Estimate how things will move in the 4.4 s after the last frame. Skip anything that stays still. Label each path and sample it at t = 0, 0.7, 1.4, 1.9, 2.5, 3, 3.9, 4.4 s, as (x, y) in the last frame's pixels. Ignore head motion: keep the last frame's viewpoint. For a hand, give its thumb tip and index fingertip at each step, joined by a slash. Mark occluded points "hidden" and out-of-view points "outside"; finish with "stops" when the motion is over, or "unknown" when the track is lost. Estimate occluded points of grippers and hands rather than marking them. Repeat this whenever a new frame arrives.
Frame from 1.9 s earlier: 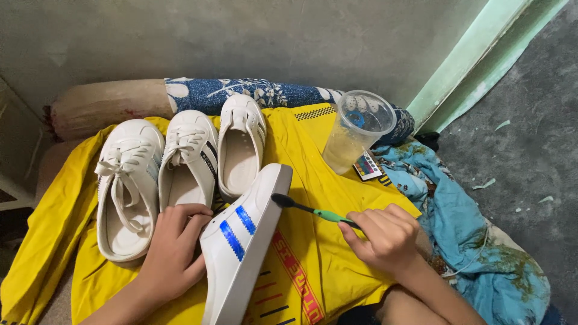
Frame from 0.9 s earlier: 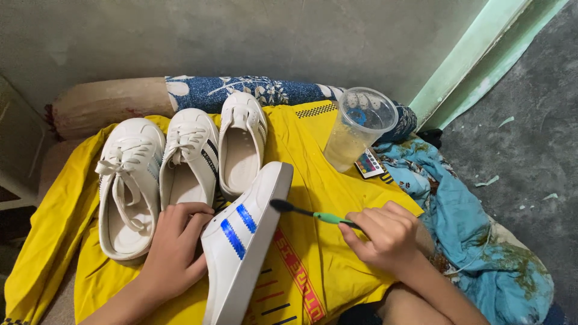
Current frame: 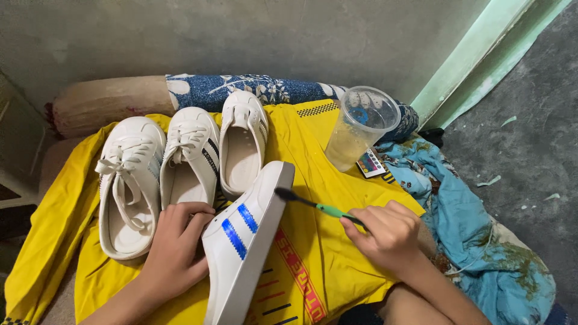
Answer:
green and black toothbrush: (331, 210) (330, 214) (334, 198) (333, 204) (333, 204) (336, 205) (333, 210) (337, 201)
left hand: (217, 242)/(215, 219) (217, 242)/(214, 220) (211, 239)/(215, 221) (202, 238)/(214, 222) (194, 245)/(211, 218) (199, 240)/(211, 217) (204, 234)/(214, 216) (201, 234)/(213, 215)
right hand: (340, 220)/(351, 219) (339, 224)/(351, 219) (345, 209)/(352, 210) (343, 214)/(352, 214) (343, 213)/(350, 213) (346, 214)/(357, 213) (344, 219)/(353, 216) (347, 212)/(359, 210)

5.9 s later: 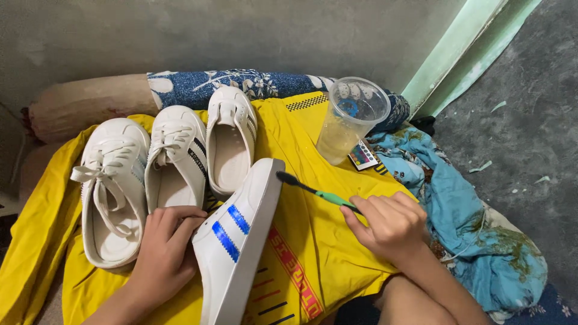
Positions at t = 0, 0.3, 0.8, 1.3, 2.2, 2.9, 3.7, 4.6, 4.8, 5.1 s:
green and black toothbrush: (332, 198) (331, 199) (332, 196) (330, 204) (327, 210) (329, 206) (325, 217) (322, 225) (328, 206) (322, 218)
right hand: (341, 208)/(352, 204) (343, 209)/(354, 205) (343, 207)/(353, 204) (339, 215)/(348, 207) (337, 218)/(346, 214) (339, 215)/(349, 211) (336, 226)/(342, 217) (333, 231)/(341, 222) (337, 215)/(348, 209) (334, 228)/(340, 219)

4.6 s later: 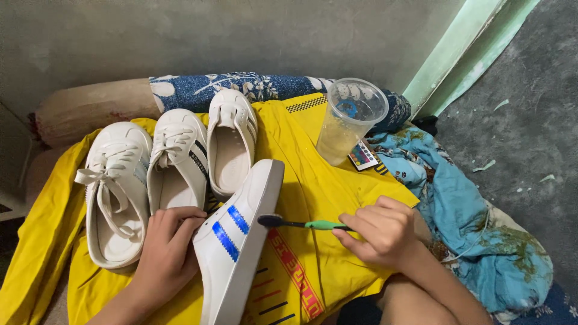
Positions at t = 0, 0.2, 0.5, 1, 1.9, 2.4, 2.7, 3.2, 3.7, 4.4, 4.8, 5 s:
white laceless sneaker with shiny blue stripes: (237, 239) (236, 239) (238, 240) (238, 240) (238, 240) (239, 240) (238, 240) (240, 241) (248, 239) (249, 249) (256, 251) (257, 253)
green and black toothbrush: (322, 225) (327, 206) (322, 218) (326, 207) (320, 228) (317, 221) (310, 248) (318, 213) (324, 209) (298, 250) (312, 231) (313, 235)
left hand: (200, 235)/(203, 221) (196, 235)/(203, 222) (198, 235)/(203, 221) (197, 235)/(204, 221) (198, 236)/(204, 222) (198, 235)/(204, 221) (198, 236)/(204, 222) (199, 236)/(206, 220) (198, 238)/(210, 221) (202, 263)/(218, 223) (208, 241)/(214, 220) (206, 240)/(215, 221)
right hand: (332, 231)/(340, 222) (336, 215)/(347, 209) (333, 227)/(340, 219) (334, 217)/(345, 210) (329, 235)/(336, 226) (329, 226)/(333, 222) (322, 254)/(330, 238) (328, 224)/(333, 214) (338, 221)/(336, 211) (315, 257)/(310, 246) (328, 237)/(324, 232) (327, 241)/(325, 236)

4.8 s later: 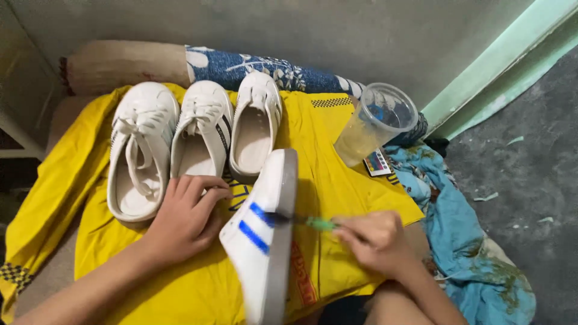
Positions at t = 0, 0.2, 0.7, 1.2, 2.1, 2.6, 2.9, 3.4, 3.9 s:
white laceless sneaker with shiny blue stripes: (263, 232) (264, 234) (273, 236) (270, 247) (267, 237) stops
green and black toothbrush: (320, 223) (320, 227) (332, 205) (322, 251) (385, 164) (401, 158) (415, 146) (410, 120) (406, 118)
left hand: (218, 213)/(228, 195) (218, 212)/(229, 196) (228, 245)/(223, 214) (230, 251)/(229, 230) (229, 224)/(219, 221) (227, 216)/(226, 213) (230, 223)/(232, 213) (226, 222)/(227, 213) (225, 222)/(227, 213)
right hand: (335, 232)/(331, 226) (334, 236)/(331, 230) (343, 218)/(345, 213) (337, 260)/(330, 247) (393, 205)/(401, 195) (391, 210)/(399, 177) (432, 229)/(433, 155) (417, 133)/(413, 110) (413, 120)/(408, 109)

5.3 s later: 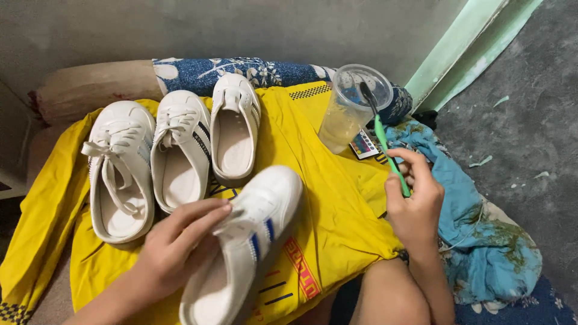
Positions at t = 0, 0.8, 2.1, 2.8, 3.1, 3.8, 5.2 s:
white laceless sneaker with shiny blue stripes: (244, 244) (264, 259) (233, 247) (231, 239) (228, 240) (226, 239) (211, 240)
green and black toothbrush: (381, 135) (389, 133) (374, 130) (343, 172) (315, 210) (320, 218) (319, 218)
left hand: (214, 235)/(225, 208) (260, 263)/(277, 273) (237, 190)/(227, 204) (207, 178)/(211, 198) (199, 180)/(207, 191) (190, 181)/(203, 191) (188, 177)/(180, 194)
right hand: (395, 174)/(389, 155) (398, 169)/(399, 147) (386, 158)/(384, 140) (369, 197)/(361, 181) (349, 227)/(332, 213) (350, 239)/(332, 217) (353, 241)/(335, 220)

